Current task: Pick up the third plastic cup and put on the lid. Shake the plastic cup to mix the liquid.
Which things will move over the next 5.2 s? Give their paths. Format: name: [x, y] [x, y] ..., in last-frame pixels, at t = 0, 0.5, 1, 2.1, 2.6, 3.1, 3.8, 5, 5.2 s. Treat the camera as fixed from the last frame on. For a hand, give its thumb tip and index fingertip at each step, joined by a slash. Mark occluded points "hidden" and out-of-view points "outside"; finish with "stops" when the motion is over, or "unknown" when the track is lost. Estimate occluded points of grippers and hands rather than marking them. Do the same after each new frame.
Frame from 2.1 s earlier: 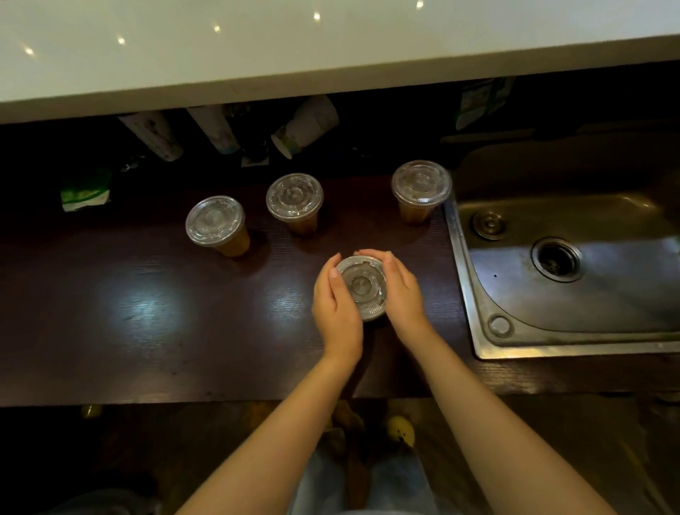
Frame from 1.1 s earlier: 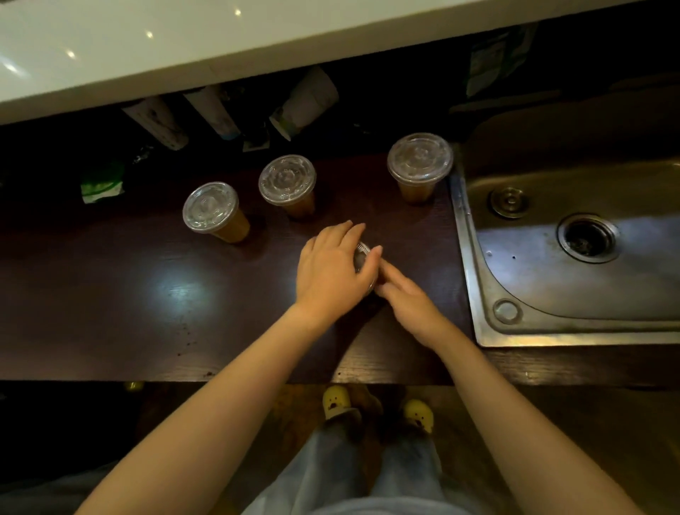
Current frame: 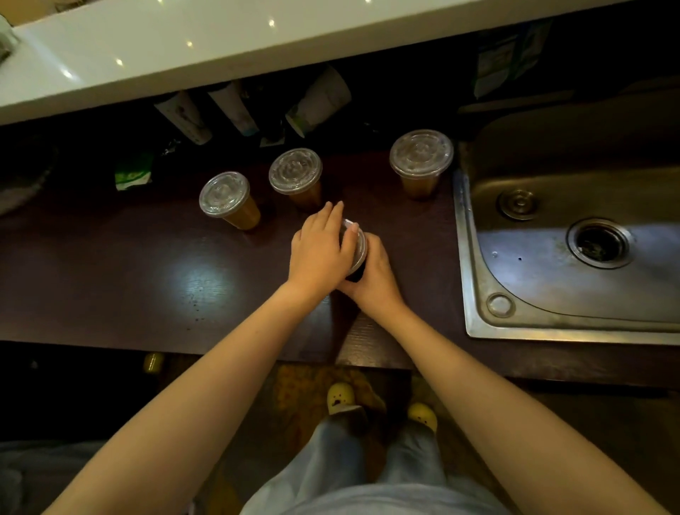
lidded plastic cup of dark green drink: [343, 251] [345, 250] [324, 114] [267, 47] [260, 31] [272, 23] outside outside outside
left hand: [352, 225]/[339, 199] [358, 226]/[347, 199] [290, 19]/[306, 25] outside [245, 60]/outside [253, 24]/outside outside outside outside
right hand: [327, 280]/[352, 236] [330, 281]/[341, 229] [309, 154]/[334, 78] [265, 74]/outside outside/[273, 2] [273, 46]/outside outside outside outside

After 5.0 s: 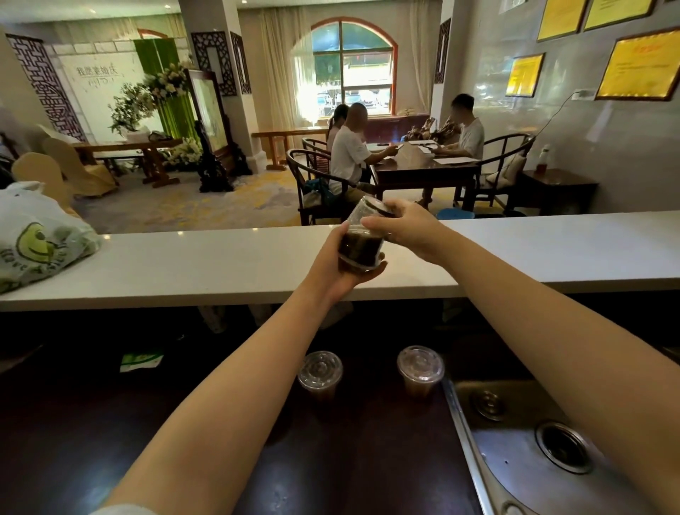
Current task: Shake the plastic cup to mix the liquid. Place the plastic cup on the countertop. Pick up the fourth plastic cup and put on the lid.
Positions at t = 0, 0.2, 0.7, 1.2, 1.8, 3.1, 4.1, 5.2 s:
lidded plastic cup of dark green drink: [364, 235] [361, 233] [366, 226] [385, 251] [380, 323] [374, 366] stops
lidded plastic cup of reddish-orange drink: [421, 371] [421, 371] [421, 371] [421, 371] [418, 367] [412, 431] [406, 439] [402, 448]
left hand: [355, 224]/[368, 230] [361, 221]/[358, 222] [380, 213]/[375, 211] [409, 233]/[397, 214] [393, 327]/[383, 293] [392, 378]/[376, 333] [371, 388]/[387, 393] [376, 406]/[385, 401]
right hand: [361, 224]/[373, 208] [370, 237]/[366, 194] [361, 247]/[369, 223] [375, 267]/[382, 244] [409, 384]/[414, 333] [396, 451]/[413, 393] [421, 453]/[429, 426] [423, 446]/[418, 426]

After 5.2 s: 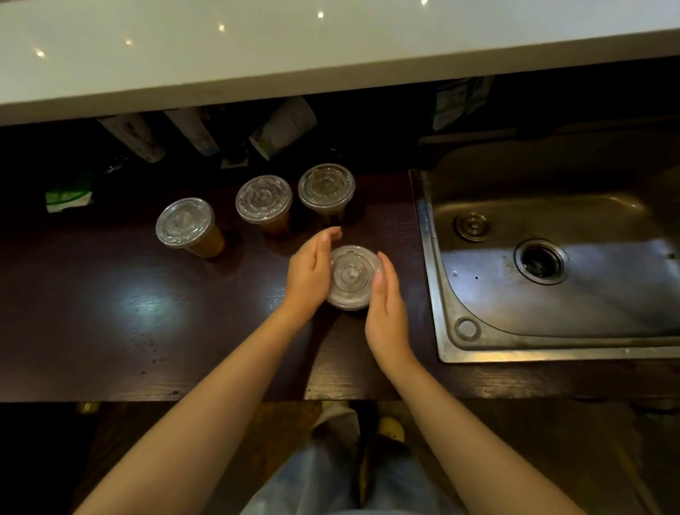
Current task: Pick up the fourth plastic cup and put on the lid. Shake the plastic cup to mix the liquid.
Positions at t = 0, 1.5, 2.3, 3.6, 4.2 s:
lidded plastic cup of reddish-orange drink: [353, 277] [350, 293] [352, 281] outside outside
left hand: [326, 235]/[340, 229] [357, 256]/[360, 235] [369, 259]/[360, 230] outside outside
right hand: [377, 274]/[377, 254] [342, 317]/[356, 264] [334, 306]/[347, 248] outside [255, 22]/outside

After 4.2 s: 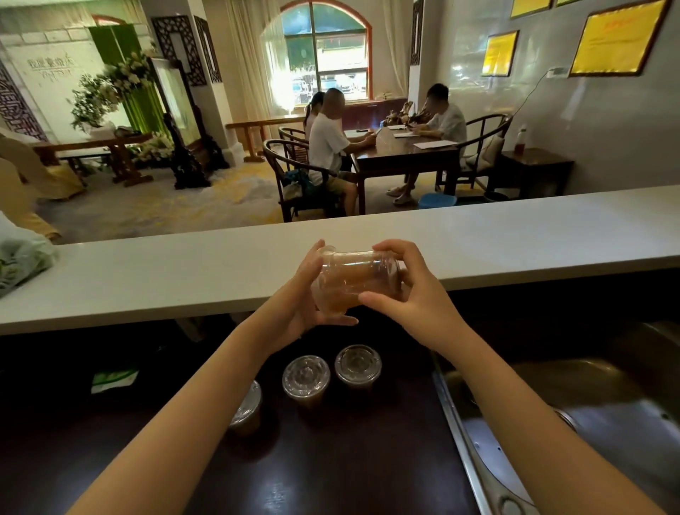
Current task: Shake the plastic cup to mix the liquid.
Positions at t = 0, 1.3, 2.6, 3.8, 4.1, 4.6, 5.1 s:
lidded plastic cup of reddish-orange drink: [358, 280] [367, 289] [367, 283] [367, 238] [358, 223] [357, 210] [361, 201]
left hand: [332, 257]/[339, 238] [377, 292]/[354, 243] [351, 261]/[356, 240] [353, 255]/[350, 231] [347, 248]/[344, 220] [351, 238]/[347, 219] [329, 205]/[348, 214]
right hand: [358, 294]/[372, 247] [391, 273]/[381, 257] [390, 271]/[385, 247] [369, 205]/[373, 200] [343, 197]/[353, 184] [337, 191]/[346, 182] [362, 174]/[365, 182]

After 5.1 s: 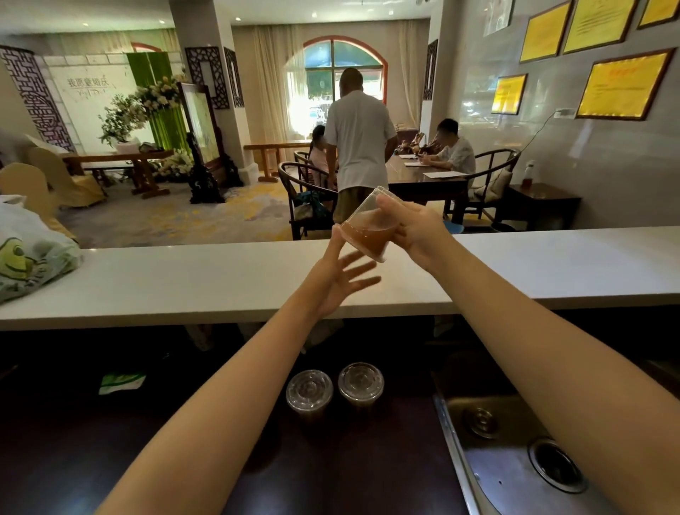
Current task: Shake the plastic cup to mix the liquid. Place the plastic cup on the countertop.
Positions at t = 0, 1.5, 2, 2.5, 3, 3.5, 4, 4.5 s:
lidded plastic cup of dark green drink: [361, 388] [361, 388] [355, 386] [363, 381] [365, 262] [372, 253] [367, 260] [367, 259]
lidded plastic cup of reddish-orange drink: [373, 224] [322, 295] [284, 335] [283, 323] [291, 258] [310, 264] stops
left hand: [344, 226]/[360, 235] [342, 275]/[337, 255] [301, 328]/[296, 291] [299, 321]/[298, 286] [311, 252]/[311, 225] [330, 258]/[324, 238] [331, 257]/[320, 239] [337, 253]/[318, 240]
right hand: [376, 200]/[378, 207] [333, 330]/[336, 302] [347, 409]/[356, 356] [356, 399]/[362, 353] [360, 252]/[359, 230] [358, 248]/[365, 231] [352, 259]/[358, 235] [352, 259]/[359, 232]

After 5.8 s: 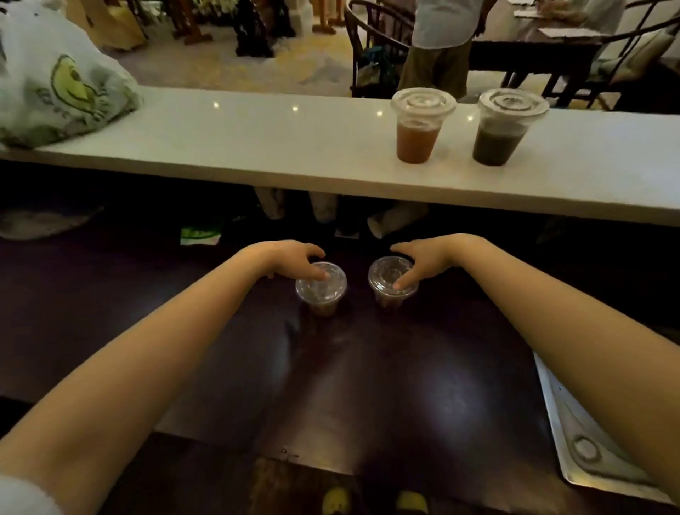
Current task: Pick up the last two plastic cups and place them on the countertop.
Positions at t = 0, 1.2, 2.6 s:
lidded plastic cup of yellow-orange drink: [321, 289] [395, 247] [570, 137]
lidded plastic cup of reddish-brown drink: [392, 281] [493, 250] [664, 142]
left hand: [330, 276]/[323, 251] [418, 253]/[434, 215] [618, 134]/[598, 95]
right hand: [391, 285]/[393, 241] [490, 251]/[473, 208] [678, 137]/[652, 97]

